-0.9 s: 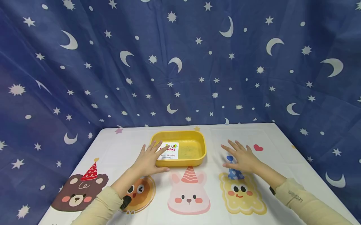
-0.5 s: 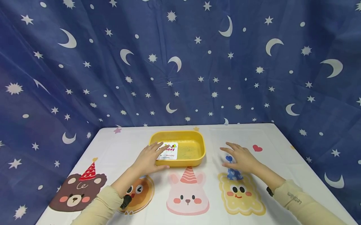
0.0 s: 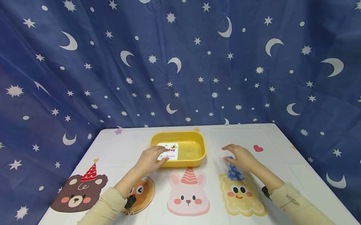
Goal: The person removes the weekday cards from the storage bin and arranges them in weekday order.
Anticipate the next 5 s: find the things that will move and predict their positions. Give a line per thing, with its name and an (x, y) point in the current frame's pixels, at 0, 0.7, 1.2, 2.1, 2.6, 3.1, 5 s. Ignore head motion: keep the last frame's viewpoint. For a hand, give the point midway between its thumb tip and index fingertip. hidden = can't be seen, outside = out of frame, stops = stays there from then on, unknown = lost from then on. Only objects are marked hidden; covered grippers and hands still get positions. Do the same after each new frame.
left hand: (168, 154) (162, 147) (148, 143) (148, 145) (149, 147) (150, 146) (147, 152)
right hand: (222, 154) (206, 145) (194, 139) unknown

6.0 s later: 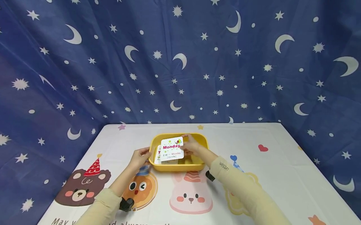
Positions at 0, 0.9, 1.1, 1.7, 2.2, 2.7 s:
Monday card: (172, 149) (203, 142) (213, 140) (219, 137) (216, 140) (215, 142)
right hand: (180, 143) (211, 139) (220, 136) (226, 135) (222, 139) (223, 141)

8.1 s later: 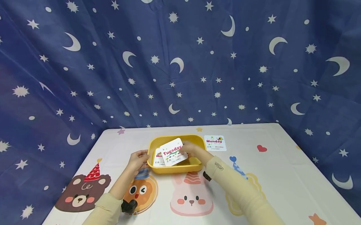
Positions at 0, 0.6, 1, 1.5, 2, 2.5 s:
Tuesday card: (173, 152) (174, 153) (179, 150) (197, 146) (219, 146) (239, 142)
right hand: (177, 149) (180, 149) (185, 146) (203, 143) (225, 143) (246, 143)

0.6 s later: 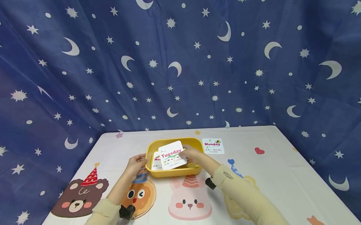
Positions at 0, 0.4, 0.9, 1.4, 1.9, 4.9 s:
Tuesday card: (173, 156) (177, 153) (195, 149) (217, 148) (237, 144) (236, 146)
right hand: (178, 152) (183, 149) (201, 145) (223, 146) (244, 145) (243, 140)

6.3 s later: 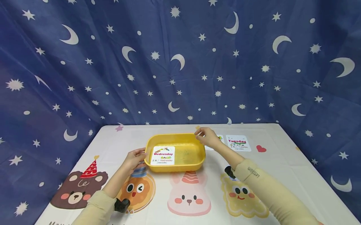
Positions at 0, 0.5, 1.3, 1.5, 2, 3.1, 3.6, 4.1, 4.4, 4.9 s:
Wednesday card: (163, 155) (163, 155) (163, 155) (163, 156) (163, 156) (169, 153) (171, 151) (173, 149) (173, 148) (178, 147)
right hand: (195, 136) (181, 141) (173, 148) (172, 149) (171, 153) (176, 149) unknown

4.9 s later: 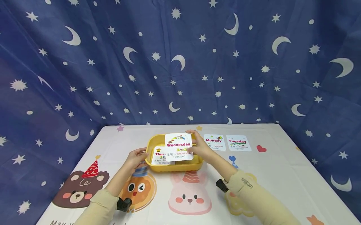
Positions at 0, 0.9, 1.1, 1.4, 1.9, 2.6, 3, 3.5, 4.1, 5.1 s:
Wednesday card: (179, 147) (200, 156) (208, 153) (218, 150) (230, 150) (256, 146) (264, 142) (264, 140) (262, 143) (261, 144)
right hand: (186, 140) (207, 148) (215, 146) (226, 144) (237, 147) (265, 146) (273, 140) (275, 138) (270, 142) (269, 145)

